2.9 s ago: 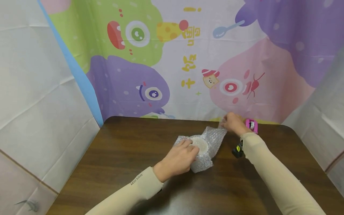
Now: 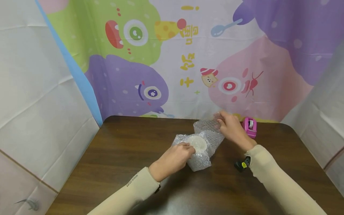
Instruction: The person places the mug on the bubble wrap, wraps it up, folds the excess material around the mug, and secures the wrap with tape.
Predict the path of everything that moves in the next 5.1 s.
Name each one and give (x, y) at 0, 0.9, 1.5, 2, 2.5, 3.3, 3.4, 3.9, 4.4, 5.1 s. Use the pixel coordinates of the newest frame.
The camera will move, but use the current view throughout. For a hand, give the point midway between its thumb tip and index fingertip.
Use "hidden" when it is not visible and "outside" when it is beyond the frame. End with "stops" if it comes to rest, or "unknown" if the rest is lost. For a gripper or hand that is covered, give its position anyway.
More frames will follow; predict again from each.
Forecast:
clear bubble wrap sheet: (202, 145) (201, 145) (199, 148) (197, 150) stops
right hand: (212, 118) (208, 121) (202, 128) (198, 136) (195, 135) (199, 131) (199, 131) (196, 133) (196, 137) (197, 139)

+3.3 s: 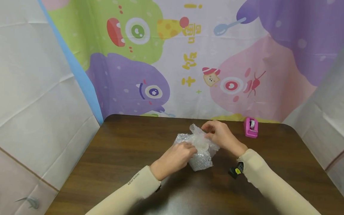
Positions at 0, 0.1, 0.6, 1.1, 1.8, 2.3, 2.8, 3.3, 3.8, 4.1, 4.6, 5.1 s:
right hand: (200, 131) (200, 131) (198, 133) (197, 137) (198, 139) (197, 138) (198, 139) (195, 134) (201, 144) (201, 148) (201, 151) (202, 151)

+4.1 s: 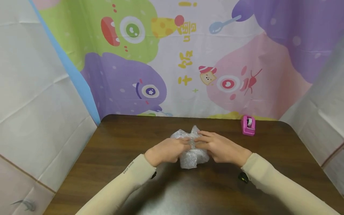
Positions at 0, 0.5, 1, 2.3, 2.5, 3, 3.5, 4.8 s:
right hand: (198, 147) (198, 150) (199, 150) (215, 131) (221, 131) (236, 128) (245, 124) (243, 126)

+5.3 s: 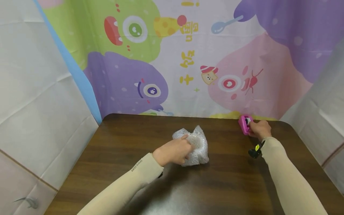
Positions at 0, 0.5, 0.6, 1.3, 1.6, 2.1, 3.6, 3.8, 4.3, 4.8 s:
right hand: (245, 125) (244, 126) (243, 126) (245, 124) (244, 125) (245, 125) (251, 133) (248, 130) (243, 131) (245, 131)

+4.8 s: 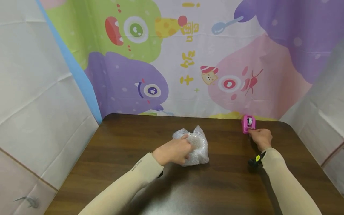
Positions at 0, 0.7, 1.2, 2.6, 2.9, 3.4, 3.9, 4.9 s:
strip of clear tape: (248, 132) (234, 135) (216, 139) (201, 155) (201, 155) (200, 154) (204, 151) (204, 148)
left hand: (185, 153) (186, 154) (189, 153) (193, 153) (199, 150) stops
right hand: (245, 131) (230, 131) (213, 134) (199, 150) (200, 150) (200, 150) (203, 146) (202, 140)

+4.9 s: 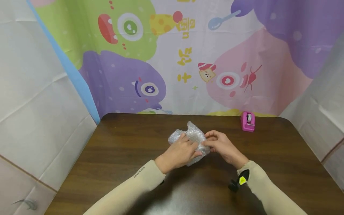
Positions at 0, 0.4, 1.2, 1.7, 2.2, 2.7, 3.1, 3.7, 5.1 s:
clear bubble wrap sheet: (194, 141) (194, 141) (193, 144) (188, 149) (193, 148) stops
white mug: (195, 141) (194, 141) (194, 142) (188, 147) (189, 147) (189, 143) (187, 143) (190, 144) (190, 144)
left hand: (195, 150) (194, 149) (188, 148) (175, 141) (188, 147) (191, 153) (181, 147) (186, 151) (185, 154)
right hand: (200, 139) (200, 139) (197, 133) (196, 152) (194, 138) (185, 133) (199, 138) (200, 148) (198, 147)

